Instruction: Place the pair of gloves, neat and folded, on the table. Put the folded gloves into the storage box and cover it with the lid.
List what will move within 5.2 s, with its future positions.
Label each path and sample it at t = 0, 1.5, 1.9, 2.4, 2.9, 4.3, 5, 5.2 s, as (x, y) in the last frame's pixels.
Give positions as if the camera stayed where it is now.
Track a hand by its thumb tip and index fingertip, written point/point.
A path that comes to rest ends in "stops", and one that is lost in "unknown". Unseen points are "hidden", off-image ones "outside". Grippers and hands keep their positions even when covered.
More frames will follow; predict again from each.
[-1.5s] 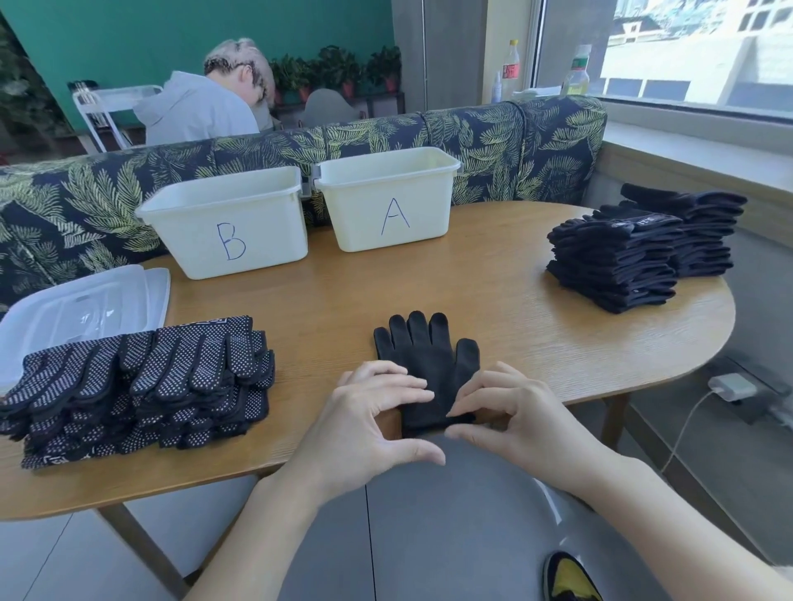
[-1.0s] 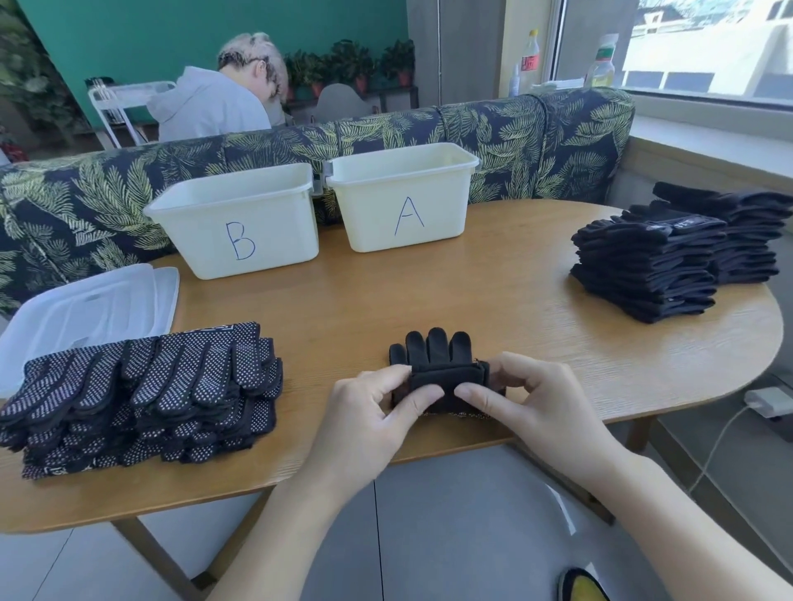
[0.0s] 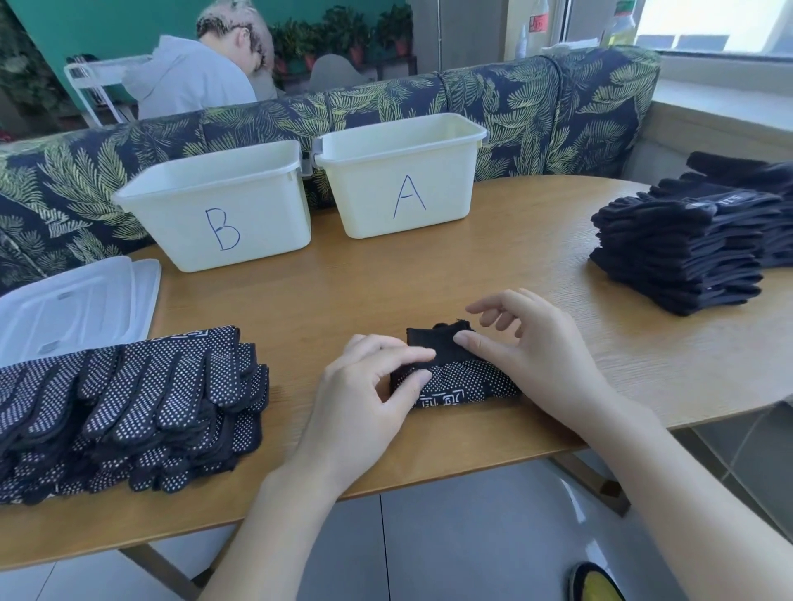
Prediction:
pair of black gloves with white dots: (454, 368) (431, 356) (378, 361) (175, 346) (193, 365) (164, 363) stops
left hand: (424, 376)/(431, 354) (399, 343)/(401, 342) (358, 386)/(337, 323) (92, 360)/(70, 310) (113, 378)/(111, 341) (433, 218)/(430, 196) (436, 143)/(423, 126) (439, 155)/(426, 133)
right hand: (458, 339)/(468, 318) (475, 344)/(453, 314) (393, 371)/(387, 316) (129, 340)/(140, 288) (147, 376)/(170, 325) (502, 313)/(511, 292) (514, 278)/(520, 266) (512, 281)/(518, 265)

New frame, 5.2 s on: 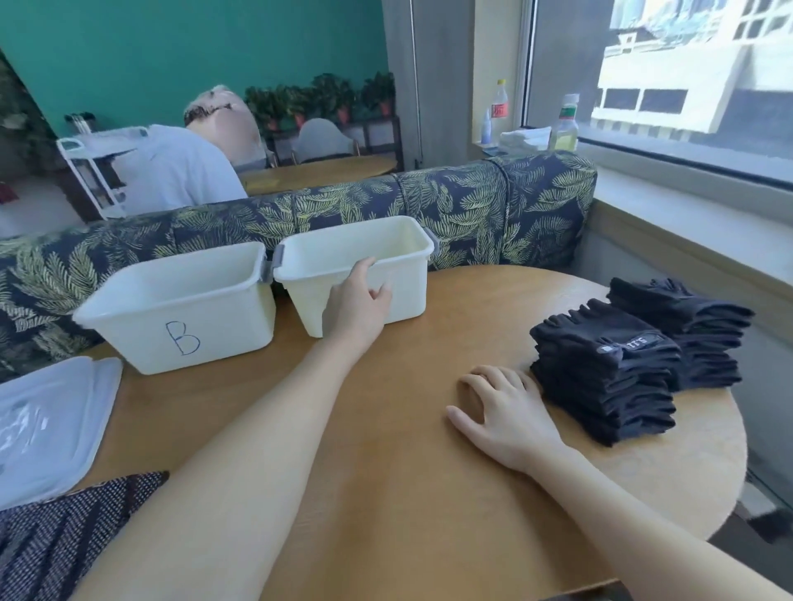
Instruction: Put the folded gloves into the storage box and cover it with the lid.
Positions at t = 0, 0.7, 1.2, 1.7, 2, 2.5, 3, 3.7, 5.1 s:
white storage box marked A: (356, 275) (360, 280) (362, 338) (365, 411) (366, 399) stops
stack of black gloves with white lettering: (606, 371) (606, 371) (606, 371) (606, 371) (606, 371) (606, 371) (596, 374) (590, 389) (472, 269)
left hand: (384, 281)/(373, 257) (369, 274)/(366, 275) (372, 336)/(370, 338) (378, 422)/(371, 417) (504, 402)/(490, 368) (618, 312)/(583, 303) (628, 347)/(589, 343) (613, 372)/(577, 359) (505, 230)/(463, 206)
right hand: (451, 404)/(462, 379) (452, 400)/(463, 378) (459, 430)/(486, 412) (487, 489)/(504, 450) (585, 454)/(580, 465) (702, 322)/(703, 391) (645, 339)/(645, 375) (611, 366)/(610, 382) (513, 194)/(505, 188)

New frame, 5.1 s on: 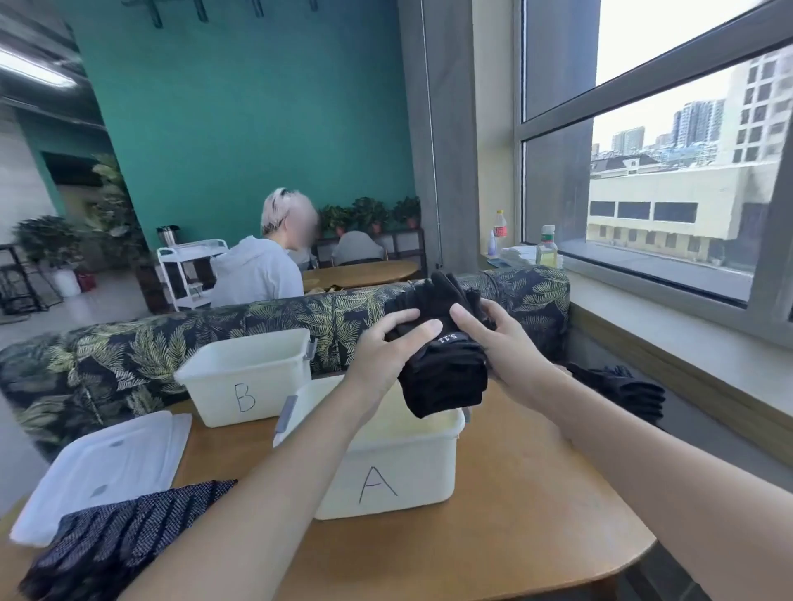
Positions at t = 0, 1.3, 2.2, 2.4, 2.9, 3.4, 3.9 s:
stack of black gloves with white lettering: (437, 346) (405, 418) (415, 422) (414, 420) (415, 426) (415, 420) (415, 420)
left hand: (442, 324)/(430, 311) (407, 432)/(397, 411) (427, 424)/(411, 407) (430, 425)/(428, 400) (440, 437)/(430, 423) (454, 361)/(450, 359) (603, 356)/(595, 350)
right hand: (451, 307)/(454, 302) (403, 386)/(427, 398) (436, 386)/(441, 369) (438, 386)/(439, 380) (438, 385)/(446, 365) (487, 356)/(493, 347) (638, 348)/(641, 357)

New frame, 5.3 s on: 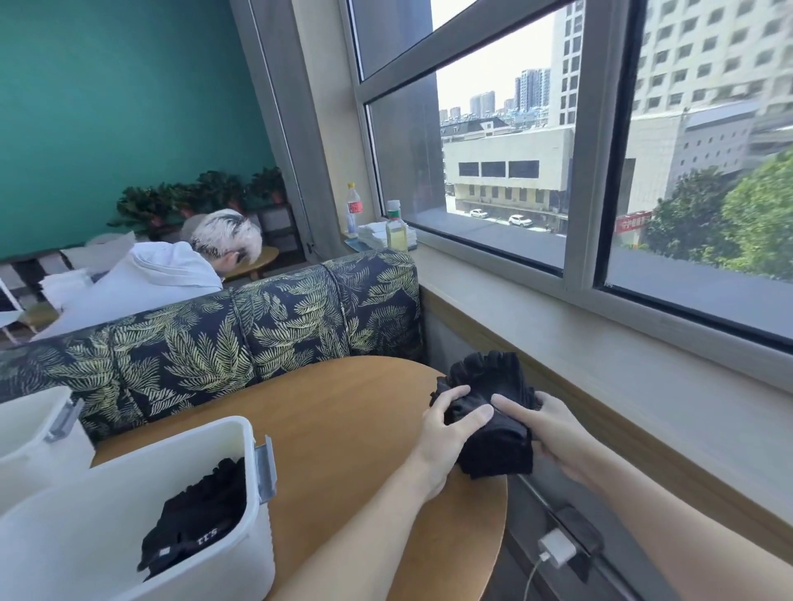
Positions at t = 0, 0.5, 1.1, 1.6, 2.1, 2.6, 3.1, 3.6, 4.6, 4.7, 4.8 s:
stack of black gloves: (489, 414) (335, 373) (21, 515) (59, 542) (100, 544) (92, 555) (110, 555) (101, 548) stops
left hand: (501, 410)/(479, 388) (330, 369)/(323, 334) outside/(16, 452) (50, 547)/(59, 501) (89, 573)/(80, 532) (120, 579)/(137, 503) (136, 563)/(142, 511) outside outside outside outside
right hand: (491, 400)/(501, 401) (344, 346)/(376, 305) (48, 465)/(73, 442) (76, 525)/(89, 508) (115, 542)/(152, 523) (158, 547)/(194, 524) (157, 540)/(190, 528) outside outside outside outside

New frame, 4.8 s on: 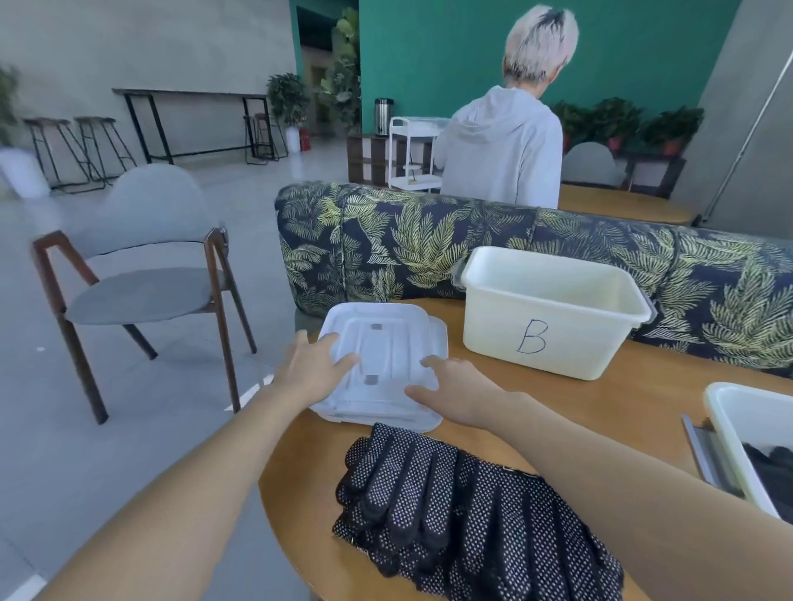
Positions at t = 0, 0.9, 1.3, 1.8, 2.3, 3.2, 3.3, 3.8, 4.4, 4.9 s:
white storage box marked A: (756, 449) (756, 449) (756, 449) (756, 449) (756, 449) (756, 449) (756, 449) (756, 449) outside outside
white plastic lid with gray handle: (374, 359) (404, 260) (678, 219) outside outside outside outside outside outside outside
left hand: (356, 353)/(334, 333) (309, 237)/(311, 215) (576, 195)/(574, 156) outside outside outside outside/(763, 422) outside/(741, 408) outside outside
right hand: (408, 387)/(426, 358) (445, 316)/(466, 288) (733, 311)/(766, 258) outside outside outside outside outside outside outside

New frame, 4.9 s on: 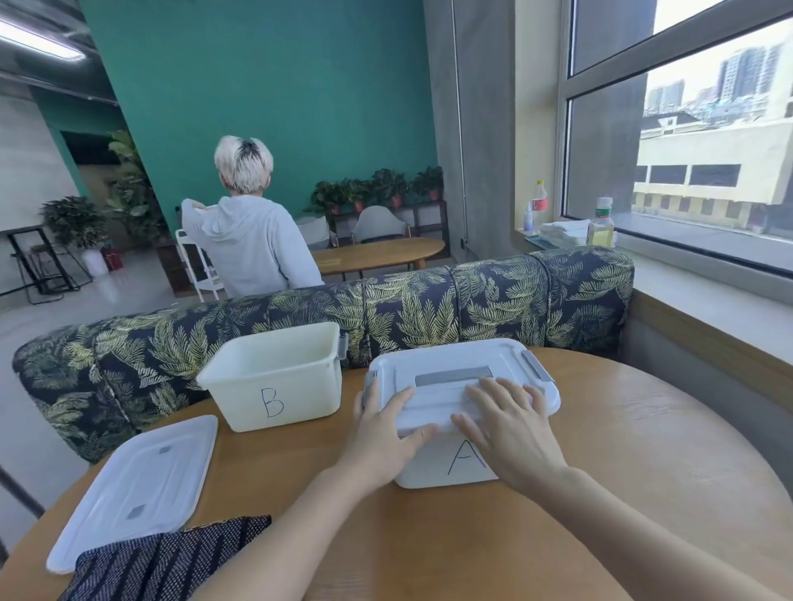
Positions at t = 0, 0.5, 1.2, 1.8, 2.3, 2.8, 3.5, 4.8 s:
white storage box marked A: (461, 425) (470, 384) (472, 372) stops
white plastic lid with gray handle: (458, 382) (468, 348) (469, 339) stops
white storage box marked B: (273, 377) (273, 377) (273, 377) (273, 377) (264, 384) (274, 439) (385, 490) (412, 498)
left hand: (437, 425)/(412, 385) (454, 379)/(430, 352) (402, 384)/(383, 350) (259, 382)/(245, 363) (249, 391)/(244, 402) (261, 440)/(253, 456) (380, 490)/(359, 508) (128, 566)/(140, 536)
right hand: (460, 414)/(475, 401) (474, 367)/(477, 356) (425, 370)/(432, 354) (285, 379)/(294, 355) (295, 380)/(305, 374) (323, 440)/(327, 434) (451, 484)/(468, 489) (181, 564)/(273, 555)

